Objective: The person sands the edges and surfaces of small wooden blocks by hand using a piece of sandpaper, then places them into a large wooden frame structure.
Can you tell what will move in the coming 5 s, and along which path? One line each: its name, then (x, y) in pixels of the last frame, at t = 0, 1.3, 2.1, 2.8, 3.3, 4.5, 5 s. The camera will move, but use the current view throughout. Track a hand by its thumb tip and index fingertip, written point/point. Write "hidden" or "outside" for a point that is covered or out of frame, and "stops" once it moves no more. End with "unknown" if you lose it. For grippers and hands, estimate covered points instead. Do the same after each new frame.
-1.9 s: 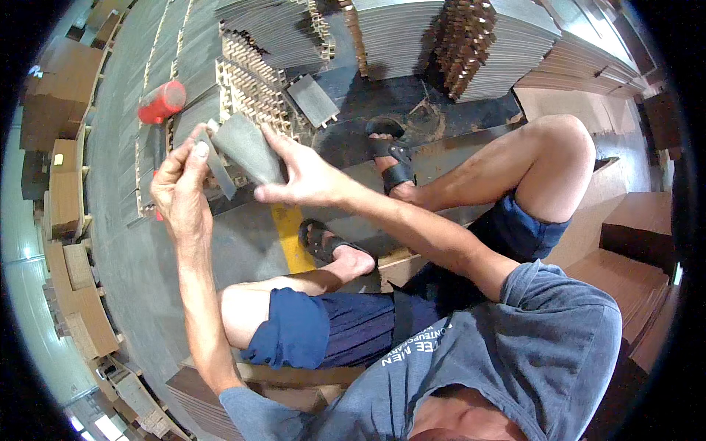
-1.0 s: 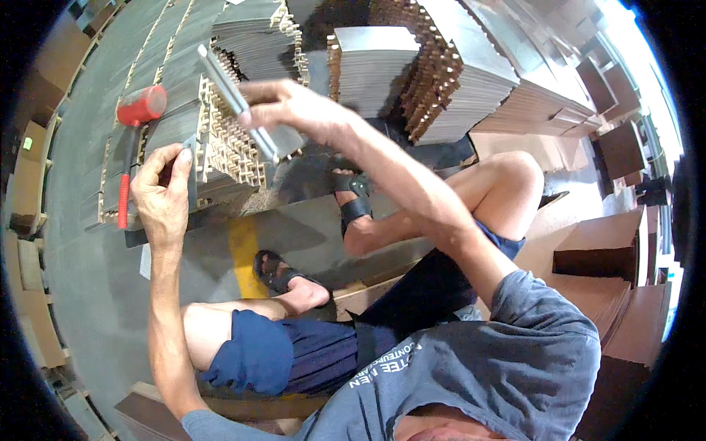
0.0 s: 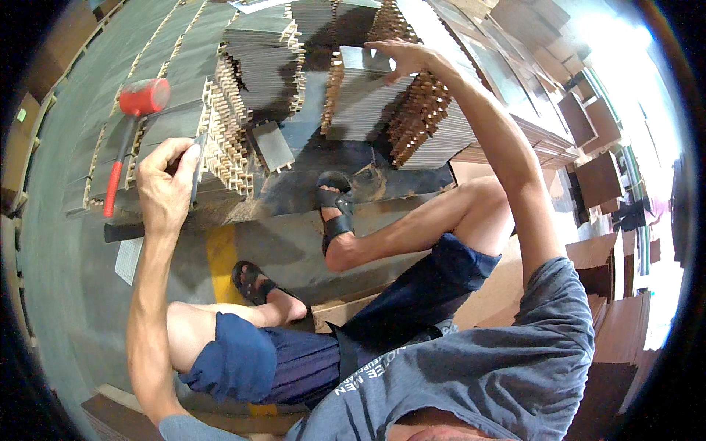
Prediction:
thin flat metal blade: (199, 168) (185, 187) (207, 170) (209, 175) (210, 178) hidden hidden
small grey wooden panel with dowels: (272, 147) (267, 139) (262, 160) (217, 165) (225, 161) (222, 186) (224, 183)
left hand: (194, 149)/(194, 149) (181, 169)/(180, 166) (208, 154)/(204, 151) (255, 184)/(260, 174) (205, 162)/(203, 157) (189, 154)/(187, 148) (133, 145)/(132, 140)
right hand: (387, 85)/(363, 44) (254, 166)/(270, 138) (293, 149)/(257, 152) (252, 155)/(229, 169) (227, 196)/(245, 134) (244, 165)/(205, 180) (251, 156)/(206, 173)

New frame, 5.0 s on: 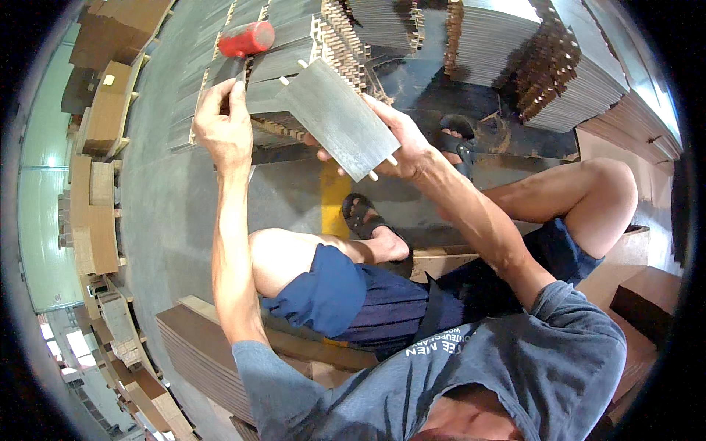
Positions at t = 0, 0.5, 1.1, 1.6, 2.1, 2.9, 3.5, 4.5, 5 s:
thin flat metal blade: hidden hidden (299, 129) (298, 127) (300, 108) (298, 113) (292, 111) (269, 111) hidden
small grey wooden panel with dowels: (339, 119) (345, 116) (353, 135) (332, 113) outside outside outside stops
left hand: (238, 85)/(236, 81) (334, 108)/(334, 100) (303, 115)/(302, 110) (300, 104)/(300, 102) (297, 85)/(301, 84) (299, 90)/(302, 91) (291, 87)/(296, 90) (266, 111)/(268, 111) (265, 115)/(263, 109)
right hand: (367, 93)/(319, 109) (368, 93)/(329, 105) (365, 119)/(347, 119) (351, 149)/(348, 82) (495, 5)/outside (513, 21)/outside (501, 2)/outside (457, 191)/(441, 161) (468, 175)/(445, 153)

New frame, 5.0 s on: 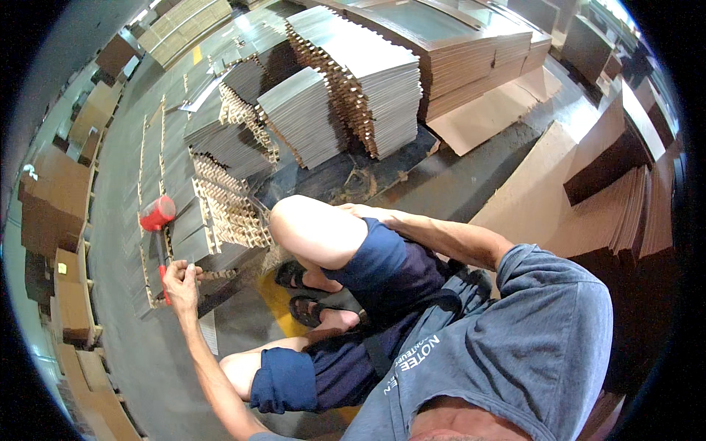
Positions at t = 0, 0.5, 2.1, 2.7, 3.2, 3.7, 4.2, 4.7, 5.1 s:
thin flat metal blade: hidden hidden hidden (176, 296) (180, 300) (173, 294) (183, 305) (182, 258) (206, 262)
left hand: (189, 266)/(187, 262) (190, 263)/(188, 260) (167, 274)/(164, 268) (170, 278)/(167, 270) (170, 280)/(168, 273) (164, 280)/(161, 278) (173, 281)/(172, 282) (182, 262)/(182, 259) (204, 268)/(204, 267)
right hand: (334, 231)/(315, 227) (335, 211)/(320, 214) (337, 216)/(326, 232) (356, 199)/(342, 215) (367, 193)/(349, 202) (372, 190)/(356, 203) (365, 197)/(349, 208) (389, 199)/(373, 199) (266, 159)/(269, 160)

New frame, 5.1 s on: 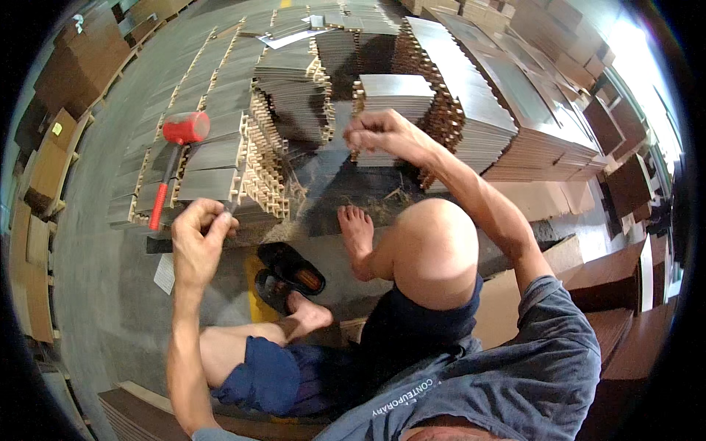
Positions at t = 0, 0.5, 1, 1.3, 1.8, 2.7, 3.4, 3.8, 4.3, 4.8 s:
thin flat metal blade: (231, 209) (238, 233) (233, 233) (251, 209) (309, 167) hidden (305, 203) (301, 199) hidden hidden
small grey wooden panel with dowels: hidden hidden (290, 55) (305, 154) (330, 204) (327, 197) (321, 185) (328, 199) (322, 208) (322, 208)
left hand: (224, 216)/(225, 213) (231, 232)/(229, 231) (226, 232)/(224, 230) (249, 212)/(249, 212) (303, 172)/(303, 167) (320, 185)/(319, 183) (304, 190)/(303, 187) (302, 183)/(301, 181) (303, 183)/(301, 179) (311, 184)/(311, 180)
right hand: (354, 140)/(350, 141) (284, 83)/(288, 55) (283, 71)/(288, 41) (329, 145)/(310, 161) (350, 202)/(334, 214) (344, 194)/(335, 201) (325, 212)/(334, 184) (344, 196)/(320, 203) (343, 206)/(330, 212) (339, 204)/(328, 214)

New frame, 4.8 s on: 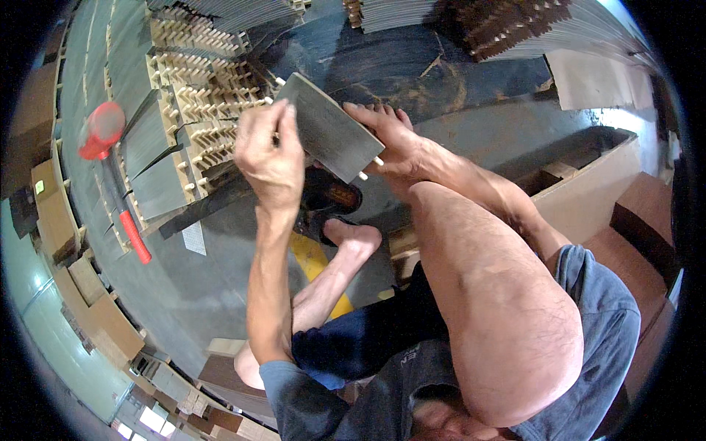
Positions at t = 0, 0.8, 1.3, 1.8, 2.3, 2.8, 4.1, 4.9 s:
thin flat metal blade: hidden (294, 164) (312, 160) (249, 224) (202, 245) (257, 241) (178, 138) (230, 178)
small grey wooden panel with dowels: (329, 127) (339, 138) (356, 104) (403, 45) (409, 47) stops
small grey wooden panel with dowels: hidden hidden hidden hidden hidden outside (264, 145) (236, 126)
left hand: (298, 109)/(294, 102) (293, 141)/(291, 136) (306, 149)/(305, 143) (245, 229)/(247, 223) (200, 257)/(197, 248) (247, 252)/(243, 247) (175, 151)/(171, 142) (210, 169)/(207, 158)
right hand: (354, 104)/(341, 117) (352, 106)/(339, 115) (388, 129)/(363, 80) (429, 63)/(407, 35) (340, 78)/(311, 45) outside (284, 113)/(256, 152) (274, 173)/(257, 81)

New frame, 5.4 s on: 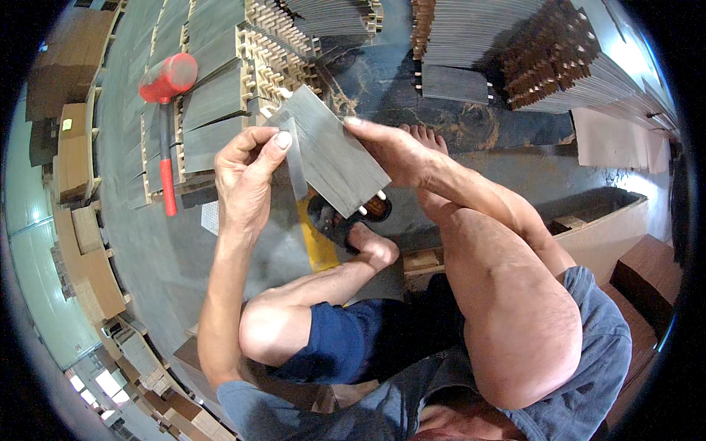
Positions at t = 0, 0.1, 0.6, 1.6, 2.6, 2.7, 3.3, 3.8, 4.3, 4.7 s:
thin flat metal blade: (293, 160) (293, 153) (287, 114) (303, 165) (297, 168) (297, 169) (291, 172) (287, 172) (294, 171) (293, 161)
small grey wooden panel with dowels: (329, 150) (335, 148) (338, 154) (321, 144) (453, 82) (452, 82) (462, 81) stops
left hand: (282, 139)/(280, 132) (276, 130)/(274, 122) (282, 125)/(279, 116) (282, 148)/(282, 145) (276, 151)/(277, 146) (277, 152)/(278, 148) (267, 155)/(269, 152) (266, 157)/(267, 153) (271, 154)/(272, 158) (270, 138)/(277, 143)
right hand: (347, 115)/(314, 143) (350, 118)/(322, 146) (348, 118)/(321, 146) (340, 179)/(328, 117) (461, 108)/(449, 85) (460, 106)/(448, 86) (466, 117)/(460, 118) (478, 107)/(477, 104) (485, 104)/(489, 96) (424, 94)/(418, 76)

